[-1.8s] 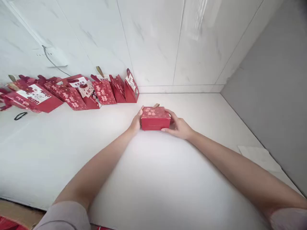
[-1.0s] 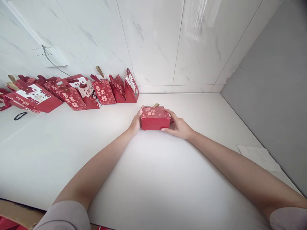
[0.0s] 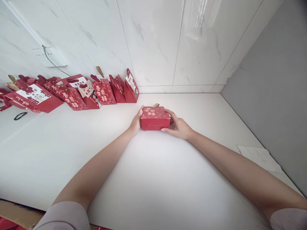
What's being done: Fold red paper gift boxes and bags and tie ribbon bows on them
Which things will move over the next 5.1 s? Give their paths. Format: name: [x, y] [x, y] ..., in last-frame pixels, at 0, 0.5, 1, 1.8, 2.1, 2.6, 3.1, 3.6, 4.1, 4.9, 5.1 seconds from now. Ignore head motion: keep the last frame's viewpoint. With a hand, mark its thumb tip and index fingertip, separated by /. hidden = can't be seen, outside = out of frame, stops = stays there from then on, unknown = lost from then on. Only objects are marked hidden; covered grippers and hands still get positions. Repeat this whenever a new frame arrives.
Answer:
red floral gift box with gold loop: [155, 119] [155, 119] [155, 117] [159, 111] stops
left hand: [144, 107]/[155, 104] [144, 107]/[156, 104] [143, 108]/[146, 102] [155, 123]/[153, 109] stops

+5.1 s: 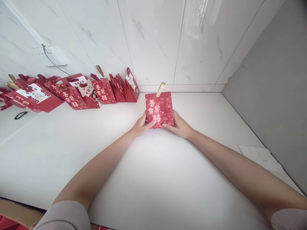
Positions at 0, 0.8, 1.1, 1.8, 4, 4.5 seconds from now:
left hand: [156, 122]/[153, 109] [149, 119]/[154, 108] [152, 118]/[154, 111] [145, 113]/[155, 117] [152, 122]/[157, 111] [152, 120]/[159, 113]
right hand: [164, 126]/[165, 109] [165, 123]/[164, 120] [165, 122]/[165, 120] [166, 122]/[166, 119] [167, 126]/[161, 117] [166, 128]/[158, 122]

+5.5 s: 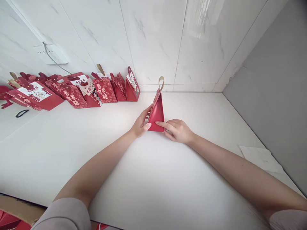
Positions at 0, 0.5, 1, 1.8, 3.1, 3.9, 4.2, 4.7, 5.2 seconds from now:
left hand: [151, 124]/[153, 106] [157, 127]/[151, 103] [156, 129]/[151, 104] [148, 117]/[152, 108] [145, 112]/[149, 109] [147, 112]/[151, 111] [144, 110]/[150, 109] [148, 110]/[151, 111] [145, 109]/[150, 111]
right hand: [165, 129]/[157, 123] [167, 125]/[165, 110] [163, 129]/[159, 116] [163, 129]/[157, 117] [168, 128]/[162, 121] [172, 115]/[168, 112] [169, 113]/[165, 111] [171, 112]/[166, 111] [168, 114]/[168, 108]

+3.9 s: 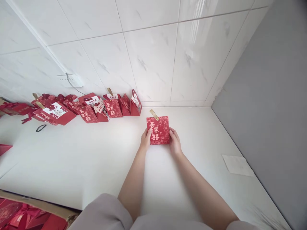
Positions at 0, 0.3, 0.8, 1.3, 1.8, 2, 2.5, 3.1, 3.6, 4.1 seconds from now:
red floral gift box with gold loop: [158, 130] [156, 129] [157, 130] [158, 129] [156, 128] [158, 128] [157, 124] stops
left hand: [150, 128]/[153, 126] [148, 127]/[152, 125] [151, 127]/[153, 126] [149, 126]/[152, 127] [144, 125]/[155, 128] [145, 126]/[156, 130] [145, 125]/[152, 124] [147, 125]/[152, 123] [146, 125]/[148, 122] [146, 125]/[150, 123]
right hand: [170, 131]/[166, 127] [167, 129]/[164, 126] [168, 128]/[165, 127] [167, 130]/[167, 124] [157, 137]/[159, 131] [163, 132]/[160, 135] [166, 129]/[163, 125] [164, 130]/[162, 127] [163, 131]/[163, 124] [159, 135]/[163, 124]

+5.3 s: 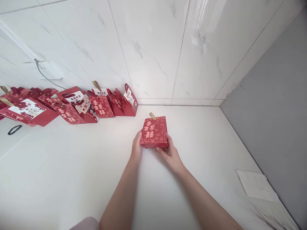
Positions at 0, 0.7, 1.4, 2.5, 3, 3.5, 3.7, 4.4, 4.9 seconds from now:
red floral gift box with gold loop: [154, 132] [159, 132] [158, 133] [158, 132] [160, 133] [161, 123] [158, 126] [154, 131] [155, 132]
left hand: [141, 132]/[147, 130] [145, 134]/[152, 129] [146, 135]/[154, 132] [147, 135]/[153, 132] [146, 135]/[150, 129] [147, 135]/[148, 126] [152, 143]/[148, 127] [137, 135]/[150, 133] [137, 134]/[150, 132]
right hand: [158, 147]/[164, 132] [162, 144]/[165, 135] [161, 144]/[164, 135] [162, 144]/[164, 135] [161, 144]/[165, 135] [170, 145]/[168, 144] [169, 147]/[164, 147] [158, 154]/[159, 137] [160, 150]/[161, 136]

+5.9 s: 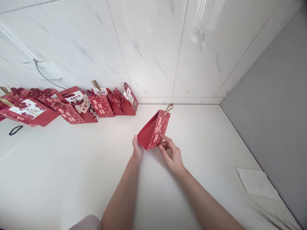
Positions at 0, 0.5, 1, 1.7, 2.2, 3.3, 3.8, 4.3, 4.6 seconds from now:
red floral gift box with gold loop: [153, 130] [150, 128] [149, 127] [158, 128] [156, 127] [158, 147] [157, 146] [164, 142] [163, 141]
left hand: [135, 133]/[148, 131] [132, 132]/[145, 128] [131, 132]/[143, 127] [149, 137]/[150, 128] unknown
right hand: [161, 147]/[160, 137] [159, 150]/[155, 141] [161, 146]/[158, 138] [166, 141]/[162, 135] [165, 141]/[168, 130] [164, 149]/[162, 138] [164, 150]/[168, 140] [167, 148]/[169, 138] [174, 142]/[181, 131]

